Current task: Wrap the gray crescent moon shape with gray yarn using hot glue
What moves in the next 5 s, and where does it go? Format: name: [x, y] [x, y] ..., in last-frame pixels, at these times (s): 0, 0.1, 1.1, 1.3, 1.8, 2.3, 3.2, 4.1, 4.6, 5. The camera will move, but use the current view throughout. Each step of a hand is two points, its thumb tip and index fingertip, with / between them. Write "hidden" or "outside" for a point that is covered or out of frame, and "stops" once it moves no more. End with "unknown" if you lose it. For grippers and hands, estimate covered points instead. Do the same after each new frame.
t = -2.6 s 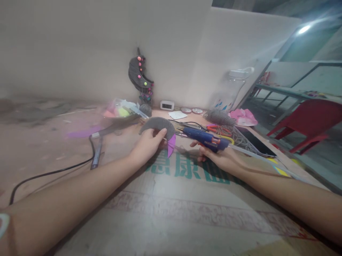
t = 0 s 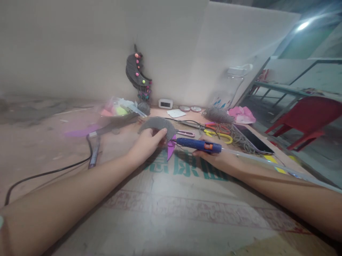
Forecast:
blue hot glue gun: [198, 144] [198, 144] [199, 140] [200, 139] [200, 139] [202, 128] [186, 107] stops
right hand: [192, 151]/[199, 150] [192, 151]/[199, 150] [194, 145]/[194, 143] [195, 145]/[196, 144] [195, 145]/[194, 142] [200, 133]/[204, 146] [184, 111]/[187, 113] [179, 139]/[180, 136] [183, 144]/[183, 148] [180, 144]/[181, 125]

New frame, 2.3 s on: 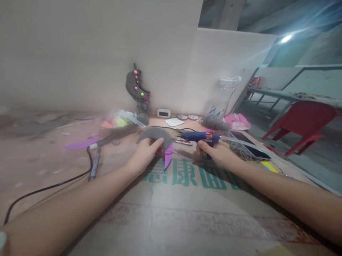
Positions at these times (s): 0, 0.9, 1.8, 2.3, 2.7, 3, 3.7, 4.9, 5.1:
purple crescent wrapped in gray yarn: [161, 134] [163, 135] [163, 135] [164, 136] [164, 136] [164, 136] [167, 140] stops
blue hot glue gun: [199, 137] [184, 116] stops
gray yarn strand: [182, 156] [182, 156] [178, 153] [178, 154] [178, 153] [178, 153] [179, 151] [182, 148] [181, 148]
right hand: [197, 141]/[201, 154] [182, 120]/[184, 121] [177, 148]/[179, 144] [181, 153]/[181, 157] [178, 153]/[179, 133] [179, 154]/[177, 144] [179, 151]/[180, 155] [179, 148]/[181, 155] [179, 148]/[182, 155]

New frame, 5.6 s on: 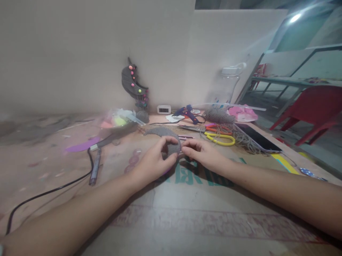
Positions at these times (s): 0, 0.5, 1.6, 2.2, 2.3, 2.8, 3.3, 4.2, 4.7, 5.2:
purple crescent wrapped in gray yarn: [168, 133] [168, 133] [175, 138] [170, 136] [167, 135] [166, 135] [166, 131] [166, 134] stops
gray yarn strand: [182, 149] [182, 151] [185, 140] [184, 145] [183, 145] [182, 146] [182, 143] [176, 149] stops
left hand: [174, 154]/[176, 144] [178, 154]/[177, 143] [173, 143]/[172, 152] [169, 141]/[164, 152] [168, 141]/[163, 151] [167, 138]/[162, 149] stops
right hand: [179, 149]/[182, 154] [180, 154]/[182, 155] [183, 139]/[187, 145] [187, 136]/[187, 140] [187, 137]/[186, 141] [188, 143]/[185, 146] [189, 142]/[188, 146] [172, 151]/[171, 149] [175, 149]/[171, 145] [173, 148]/[174, 146]

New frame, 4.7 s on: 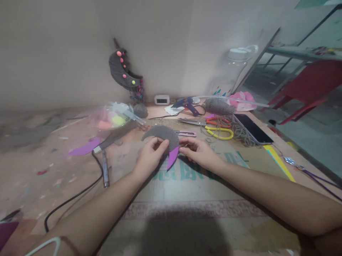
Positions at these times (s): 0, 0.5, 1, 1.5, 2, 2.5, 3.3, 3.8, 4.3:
gray yarn strand: [180, 148] [180, 148] [180, 149] [185, 134] [183, 146] [181, 151] [182, 151] [185, 147] [185, 147]
right hand: [179, 149]/[174, 144] [178, 150]/[177, 146] [177, 151]/[177, 147] [193, 130]/[189, 126] [187, 138]/[184, 139] [180, 152]/[178, 151] [181, 151]/[179, 152] [192, 133]/[187, 135] [190, 135]/[191, 139]

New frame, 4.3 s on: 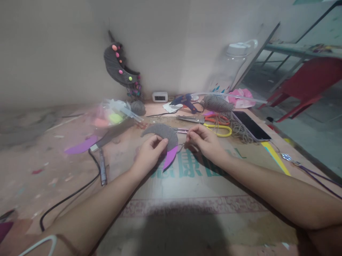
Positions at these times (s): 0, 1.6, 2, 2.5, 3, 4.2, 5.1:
purple crescent wrapped in gray yarn: [168, 133] [169, 110] [172, 125] [174, 126] stops
gray yarn strand: [183, 144] [183, 132] [186, 138] [184, 140] [184, 139] [182, 139] [188, 138]
left hand: [168, 139]/[163, 148] [172, 118]/[165, 127] [172, 130]/[169, 138] stops
right hand: [189, 133]/[189, 136] [191, 127]/[186, 130] [188, 133]/[179, 133] [183, 141]/[180, 136] [184, 139]/[182, 139] [180, 139]/[177, 131] [190, 129]/[180, 133]

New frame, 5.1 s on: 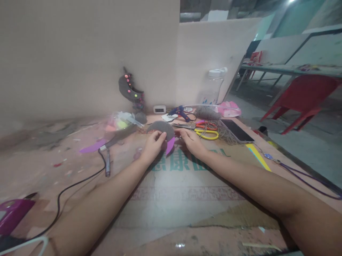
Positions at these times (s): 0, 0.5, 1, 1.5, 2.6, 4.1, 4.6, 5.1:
gray yarn strand: [178, 137] [176, 137] [176, 135] [179, 129] [178, 133] [177, 138] [186, 136] [186, 136]
right hand: [179, 129]/[172, 134] [175, 135]/[174, 137] [180, 128]/[177, 127] [187, 125]/[185, 124] [185, 128]/[182, 127] [174, 141]/[175, 140] [192, 120]/[192, 114] [185, 117]/[186, 109]

